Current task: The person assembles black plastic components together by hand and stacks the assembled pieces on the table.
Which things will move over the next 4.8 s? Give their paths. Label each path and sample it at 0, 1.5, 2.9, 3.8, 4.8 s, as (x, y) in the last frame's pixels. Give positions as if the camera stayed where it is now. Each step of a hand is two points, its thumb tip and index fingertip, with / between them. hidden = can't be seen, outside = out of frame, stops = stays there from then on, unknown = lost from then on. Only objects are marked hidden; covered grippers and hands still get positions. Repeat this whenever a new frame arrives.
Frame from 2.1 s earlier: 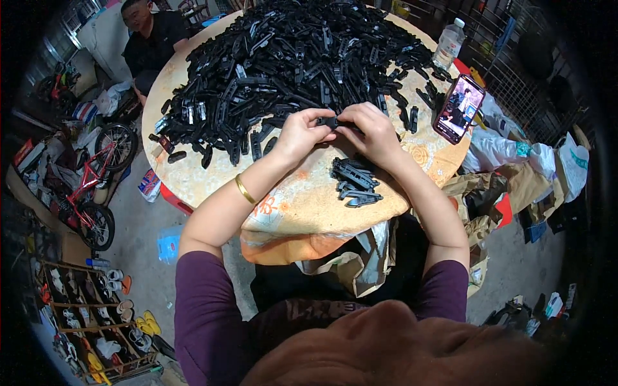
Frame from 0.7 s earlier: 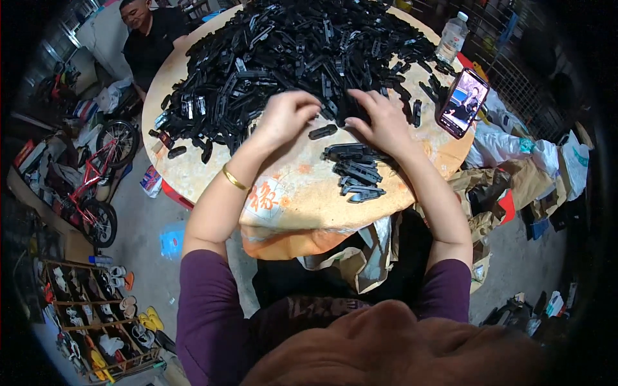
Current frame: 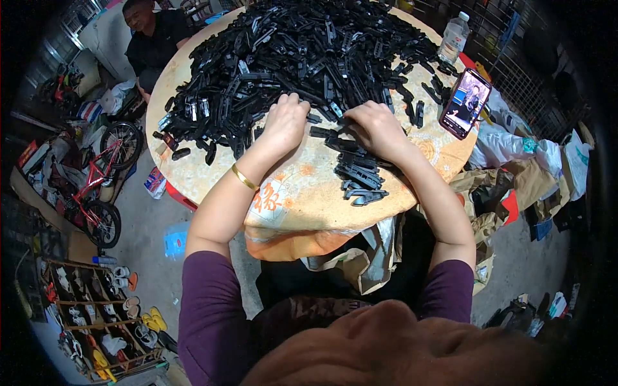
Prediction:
black plastic clip: hidden (344, 124) (341, 156) stops
black plastic clip: hidden hidden (322, 106) (341, 117) (347, 146)
left hand: (306, 117)/(305, 108) (340, 131)/(346, 115) (318, 103)/(327, 104) (331, 122)/(333, 105) (281, 121)/(271, 114)
right hand: (355, 127)/(347, 118) (356, 114)/(348, 108) (342, 125)/(341, 110) (345, 128)/(345, 104) (392, 88)/(390, 80)

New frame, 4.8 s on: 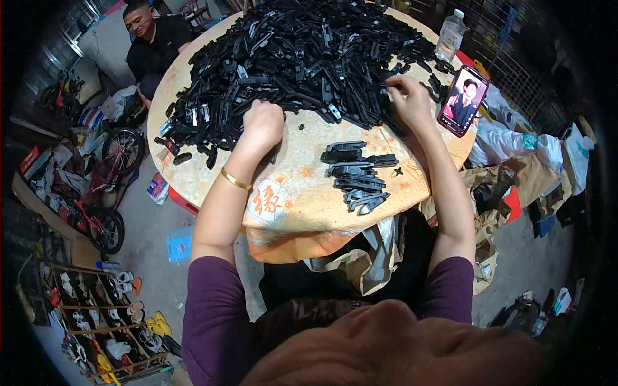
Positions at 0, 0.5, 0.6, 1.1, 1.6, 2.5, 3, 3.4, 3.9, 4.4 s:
black plastic clip: hidden (334, 115) (332, 118) (325, 115) (331, 116) (346, 148) stops
left hand: (280, 125)/(270, 118) (320, 106)/(324, 103) (322, 104)/(331, 108) (336, 121)/(333, 105) (335, 126)/(332, 101) (335, 146)/(338, 124) (286, 144)/(287, 126) (312, 110)/(307, 89) (318, 119)/(315, 102) (316, 104)/(314, 91)
right hand: (389, 89)/(388, 81) (344, 122)/(339, 106) (343, 122)/(339, 107) (342, 127)/(339, 113) (342, 124)/(339, 104) (397, 110)/(410, 105) (388, 100)/(391, 90) (373, 104)/(379, 91) (375, 101)/(378, 90) (341, 108)/(334, 94)

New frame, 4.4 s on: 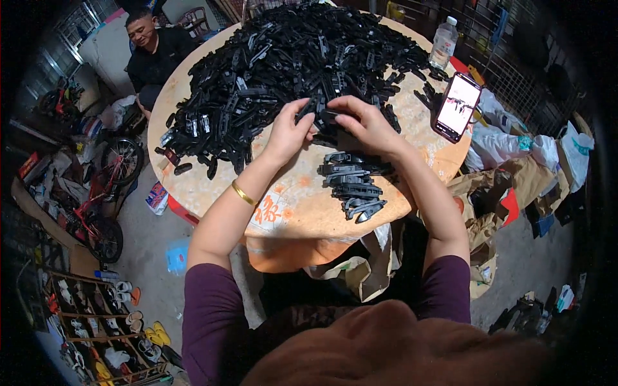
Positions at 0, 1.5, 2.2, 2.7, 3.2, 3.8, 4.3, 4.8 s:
black plastic clip: (308, 112) (352, 173) (342, 174) (342, 174) (342, 174) (342, 174) (342, 174) hidden
black plastic clip: hidden hidden (307, 114) (321, 119) (326, 119) (330, 123) (321, 152) (320, 168)
left hand: (313, 115)/(311, 101) (348, 178)/(353, 164) (304, 118)/(304, 108) (326, 124)/(328, 114) (329, 134)/(325, 113) (323, 130)/(323, 115) (317, 159)/(320, 145) (317, 150)/(318, 140)
right hand: (338, 117)/(331, 104) (335, 141)/(331, 132) (327, 150)/(327, 138) (333, 118)/(328, 110) (334, 117)/(335, 100) (334, 133)/(328, 110) (332, 126)/(325, 120) (336, 140)/(332, 127)

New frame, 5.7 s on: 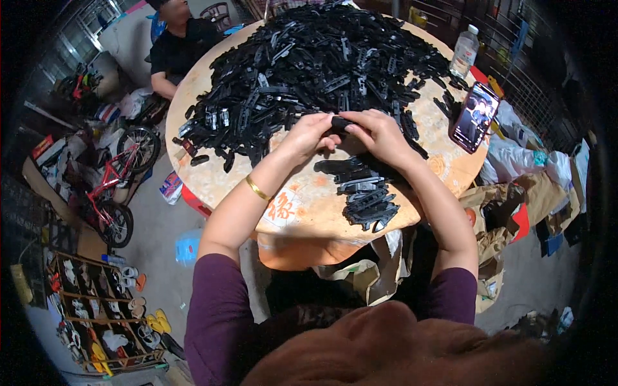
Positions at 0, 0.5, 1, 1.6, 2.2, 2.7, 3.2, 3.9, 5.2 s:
black plastic clip: (339, 124) (345, 124) (353, 123) (357, 149) (364, 158) (364, 158) hidden hidden hidden
black plastic clip: hidden hidden hidden hidden hidden (339, 117) (359, 118) (358, 140) (375, 147)
left hand: (334, 114)/(343, 121) (341, 128)/(345, 115) (344, 128)/(346, 108) (348, 149)/(348, 145) (356, 147)/(358, 138) (348, 122)/(347, 114) (347, 116)/(350, 105) (358, 140)/(358, 132) (374, 144)/(373, 139)
right hand: (350, 130)/(344, 116) (349, 133)/(350, 117) (355, 132)/(352, 114) (417, 92)/(415, 78) (412, 108)/(411, 100) (366, 112)/(366, 98) (356, 126)/(356, 108) (396, 86)/(404, 74) (427, 90)/(437, 93)

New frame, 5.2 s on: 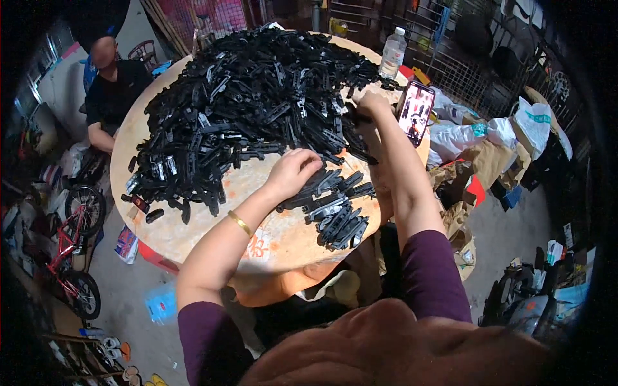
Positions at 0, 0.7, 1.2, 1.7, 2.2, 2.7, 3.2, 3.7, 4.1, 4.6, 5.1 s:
brown paper sack with white lining: (340, 287) (340, 287) (340, 287) (340, 287) (349, 276) (350, 279) (348, 277) (349, 270) (352, 266) (346, 261) (344, 267)
black plastic clip: (319, 166) (306, 166) (305, 167) (306, 173) hidden hidden hidden hidden hidden hidden hidden
left hand: (318, 164)/(315, 160) (311, 167)/(307, 161) (311, 171)/(308, 162) (306, 170)/(305, 166) (304, 202)/(312, 160) (341, 306)/(347, 276) (312, 304)/(321, 301) (333, 330)/(341, 321) (324, 271)/(319, 248) (272, 246)/(274, 232) (276, 274)/(270, 259)
right hand: (354, 99)/(364, 99) (349, 98)/(363, 101) (323, 101)/(328, 94) (360, 192)/(357, 162) (365, 255)/(364, 239) (363, 299)/(356, 296) (363, 217)/(360, 207) (396, 202)/(395, 201) (382, 207)/(383, 205) (377, 185)/(369, 187) (401, 191)/(398, 185)

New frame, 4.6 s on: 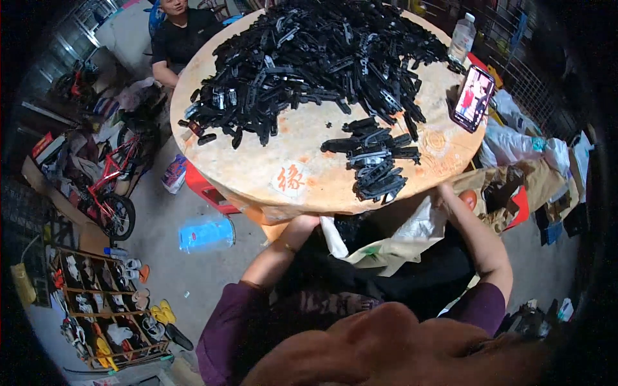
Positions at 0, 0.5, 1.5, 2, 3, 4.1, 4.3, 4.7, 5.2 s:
brown paper sack with white lining: (381, 232) (378, 236) (378, 228) (400, 236) (387, 247) (382, 239) stops
bunch of assembled black plastic clips: (376, 171) (376, 171) (376, 171) (376, 171) (376, 171) (379, 189) (384, 208) hidden hidden
small bunch of assembled black plastic clips: (375, 134) (375, 134) (375, 134) (375, 134) (375, 134) (375, 134) (375, 134) (396, 147) (377, 163)
left hand: (316, 195)/(322, 182) (312, 223)/(311, 208) (302, 225)/(296, 211) (386, 243)/(388, 219) (395, 262)/(395, 250) (360, 207)/(385, 151) (367, 214)/(395, 171) (384, 149)/(378, 141) (376, 158)/(376, 137)
right hand: (432, 166)/(424, 166) (454, 180)/(452, 174) (422, 219)/(421, 215) (409, 235)/(411, 234) (412, 271)/(412, 266) (390, 220)/(381, 185) (402, 235)/(396, 207) (421, 164)/(423, 149) (399, 166)/(397, 148)

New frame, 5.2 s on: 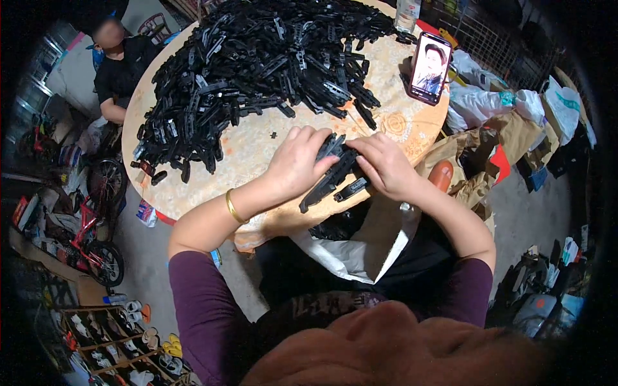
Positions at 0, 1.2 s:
left hand: (333, 158)/(328, 135) (329, 139)/(327, 133)
right hand: (359, 161)/(353, 142) (326, 102)/(330, 82)

